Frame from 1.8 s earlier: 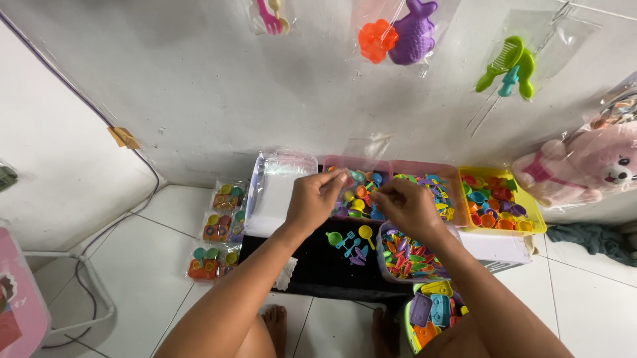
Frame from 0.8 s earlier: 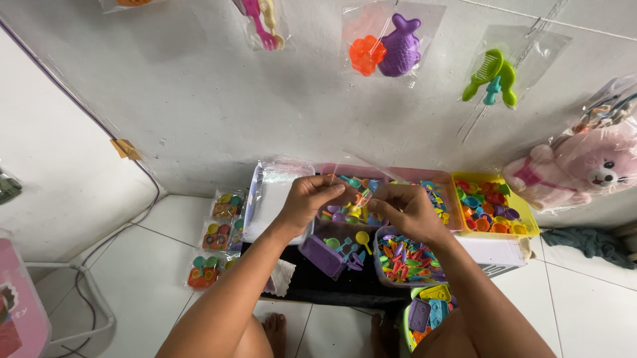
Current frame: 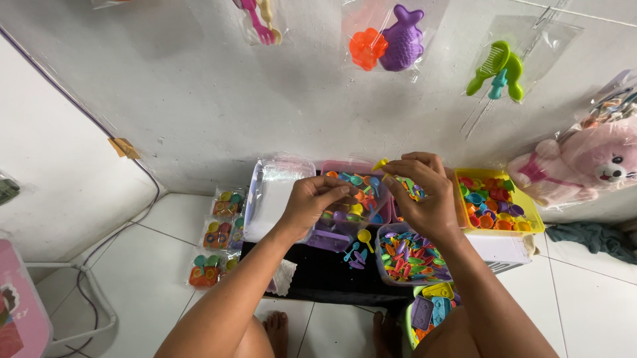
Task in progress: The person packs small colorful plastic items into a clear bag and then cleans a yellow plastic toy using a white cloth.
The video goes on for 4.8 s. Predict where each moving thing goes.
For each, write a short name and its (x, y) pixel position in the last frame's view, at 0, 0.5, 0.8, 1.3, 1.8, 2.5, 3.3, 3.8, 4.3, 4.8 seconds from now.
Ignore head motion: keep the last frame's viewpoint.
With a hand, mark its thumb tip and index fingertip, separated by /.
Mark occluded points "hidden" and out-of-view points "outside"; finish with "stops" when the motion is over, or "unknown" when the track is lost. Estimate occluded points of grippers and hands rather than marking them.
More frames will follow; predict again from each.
clear plastic bag with purple toy: (346, 209) (347, 208) (354, 204) (360, 209) (363, 199) (372, 190) (360, 172) (363, 172) (365, 170) (353, 166)
small yellow toy utensils: (380, 165) (365, 183) (369, 179) (369, 178) (368, 185) (373, 188) (361, 190) (362, 193) (364, 202) (358, 190)
left hand: (348, 191)/(348, 186) (349, 190)/(351, 186) (357, 211)/(357, 189) (358, 215)/(366, 209) (357, 211)/(366, 202) (361, 226)/(368, 217) (355, 219)/(359, 203) (355, 219)/(361, 203) (355, 219)/(361, 202) (349, 210)/(353, 196)
right hand: (388, 178)/(383, 167) (371, 191)/(369, 183) (375, 185)/(375, 178) (376, 182)/(377, 164) (369, 185)/(367, 179) (378, 173)/(373, 169) (369, 191)/(368, 191) (371, 188)/(370, 190) (378, 176)/(372, 181) (368, 189)/(367, 193)

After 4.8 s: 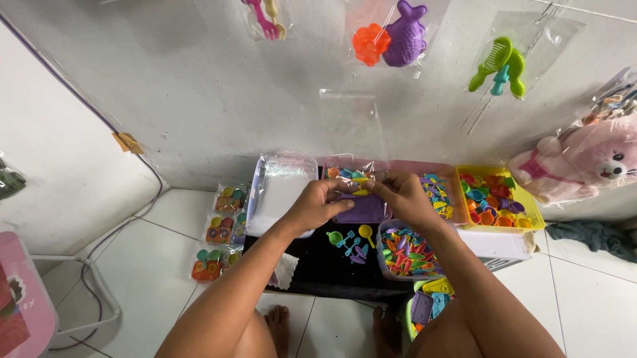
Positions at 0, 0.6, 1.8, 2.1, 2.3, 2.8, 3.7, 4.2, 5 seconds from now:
clear plastic bag with purple toy: (356, 162) (354, 172) (362, 162) (363, 163) (360, 165) (359, 168) (354, 193) (368, 176) (330, 180)
small yellow toy utensils: (361, 187) (359, 190) (360, 195) (361, 194) (359, 196) (359, 193) (351, 206) (350, 215) hidden
left hand: (352, 207)/(356, 193) (354, 203)/(357, 192) (347, 203)/(357, 185) (350, 197)/(356, 185) (350, 198)/(357, 186) (348, 192)/(354, 182) (352, 182)/(349, 184) (344, 205)/(357, 192) (322, 168)/(327, 163)
right hand: (371, 186)/(370, 190) (363, 189)/(368, 200) (365, 189)/(371, 181) (365, 188)/(367, 187) (367, 190)/(367, 192) (367, 200)/(368, 193) (361, 196)/(364, 193) (382, 172)/(380, 166) (354, 247)/(350, 243)

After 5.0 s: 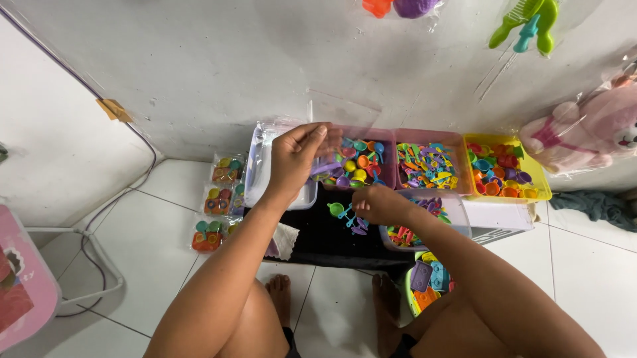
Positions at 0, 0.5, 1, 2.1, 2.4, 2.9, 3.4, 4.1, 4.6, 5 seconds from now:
clear plastic bag with purple toy: (334, 141) (328, 141) (334, 145) (364, 175) (365, 172) (362, 174) (358, 176) (366, 168) (375, 168) (377, 171)
small yellow toy utensils: hidden hidden hidden hidden hidden hidden hidden (354, 203) (364, 207) (367, 208)
small purple toy utensils: (359, 228) (365, 207) (371, 187) (394, 143) (393, 145) (390, 147) (387, 148) (378, 154) (383, 162) (388, 174)
left hand: (326, 128)/(332, 123) (314, 125)/(322, 123) (323, 129)/(329, 126) (368, 164)/(373, 160) (364, 163)/(371, 160) (363, 163)/(369, 162) (364, 160)/(369, 159) (365, 155)/(374, 150) (369, 182)/(374, 158) (364, 192)/(375, 182)
right hand: (357, 214)/(354, 209) (360, 229)/(354, 225) (368, 196)/(366, 189) (400, 145)/(404, 138) (401, 147)/(405, 138) (400, 150)/(401, 142) (395, 150)/(393, 142) (388, 152)/(407, 109) (395, 149)/(400, 151) (400, 139)/(399, 140)

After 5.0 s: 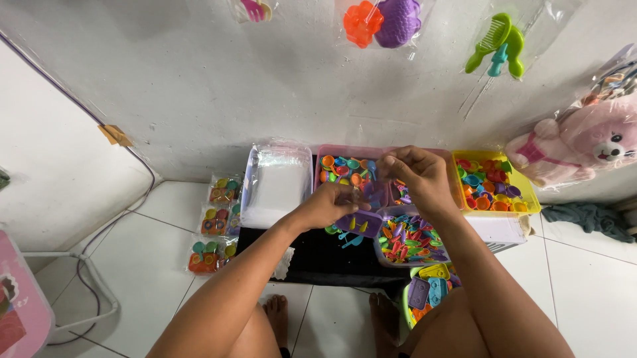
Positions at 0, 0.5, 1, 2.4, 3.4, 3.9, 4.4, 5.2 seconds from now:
clear plastic bag with purple toy: (366, 189) (351, 155) (348, 158) (349, 177) (354, 172) stops
small yellow toy utensils: (358, 225) (356, 207) (357, 202) (354, 203) (351, 198) (349, 197) (350, 190) (350, 191)
small purple toy utensils: (374, 191) (364, 180) (360, 174) (355, 176) (358, 174) (358, 182) stops
left hand: (356, 209)/(365, 200) (347, 187)/(357, 177) (350, 191)/(353, 177) (345, 191)/(352, 178) (343, 184)/(351, 166) (345, 182)/(352, 167) (364, 196)/(328, 142) (363, 196)/(346, 144)
right hand: (386, 159)/(385, 159) (375, 191)/(374, 185) (374, 175)/(369, 183) (371, 179)/(370, 183) (368, 184)/(370, 166) (367, 178)/(372, 175) (374, 166)/(374, 170) (375, 168)/(379, 170)

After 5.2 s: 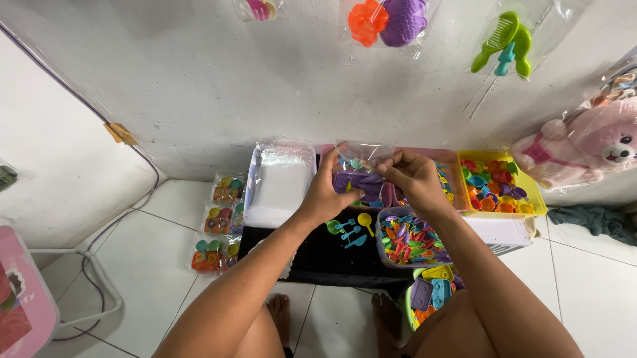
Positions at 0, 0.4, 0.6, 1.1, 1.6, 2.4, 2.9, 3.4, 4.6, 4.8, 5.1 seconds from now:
clear plastic bag with purple toy: (361, 173) (358, 174) (356, 171) (357, 174) (361, 172) (354, 192) (322, 179) (331, 188) (328, 186) (331, 196) (337, 211)
small yellow toy utensils: (353, 190) (356, 194) (354, 193) (353, 193) (355, 196) hidden hidden (319, 222) (313, 224) (312, 224) (320, 241)
small purple toy utensils: (360, 180) (358, 179) (356, 180) (360, 186) (364, 190) (351, 214) (320, 198) (327, 217) hidden hidden (325, 236)
small blue toy utensils: (353, 233) (353, 233) (353, 233) (353, 233) (353, 233) (353, 233) (353, 233) hidden (360, 190) (369, 172) (364, 169)
left hand: (366, 194)/(350, 142) (357, 190)/(355, 158) (353, 189)/(356, 163) (354, 184)/(360, 171) (356, 190)/(361, 179) (346, 167)/(353, 162) (322, 159)/(329, 152) (325, 160)/(330, 155) (325, 163)/(332, 156) (334, 177)/(341, 170) (344, 186)/(352, 180)
right hand: (379, 167)/(383, 169) (378, 172)/(381, 167) (378, 173)/(378, 176) (372, 180)/(373, 175) (380, 166)/(379, 163) (365, 187)/(361, 177) (355, 230)/(350, 225) (350, 242)/(340, 239) (382, 192)/(380, 184) (392, 177)/(393, 172) (384, 171)/(384, 169)

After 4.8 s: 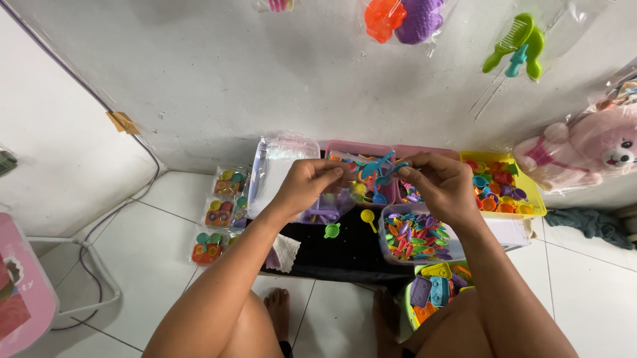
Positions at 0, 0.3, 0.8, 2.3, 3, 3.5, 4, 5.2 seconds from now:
clear plastic bag with purple toy: (338, 191) (343, 206) (353, 200) (358, 200) (359, 208) (359, 213) (362, 204) (375, 193)
small yellow toy utensils: (317, 219) (325, 236) hidden hidden hidden hidden hidden hidden
small purple toy utensils: hidden (331, 231) hidden hidden hidden (348, 236) hidden hidden
small blue toy utensils: (381, 168) (376, 165) (370, 172) (368, 189) (369, 183) (378, 171) (374, 184) (392, 165)
left hand: (341, 172)/(349, 165) (351, 182)/(359, 176) (350, 184)/(358, 179) (354, 179)/(364, 177) (363, 203)/(369, 181) (364, 209)/(371, 184) (366, 193)/(370, 178) (371, 211)/(378, 195)
right hand: (401, 174)/(402, 169) (393, 168)/(393, 165) (386, 172)/(385, 170) (381, 184)/(378, 178) (381, 176)/(381, 168) (392, 166)/(393, 157) (383, 178)/(386, 166) (396, 170)/(399, 157)

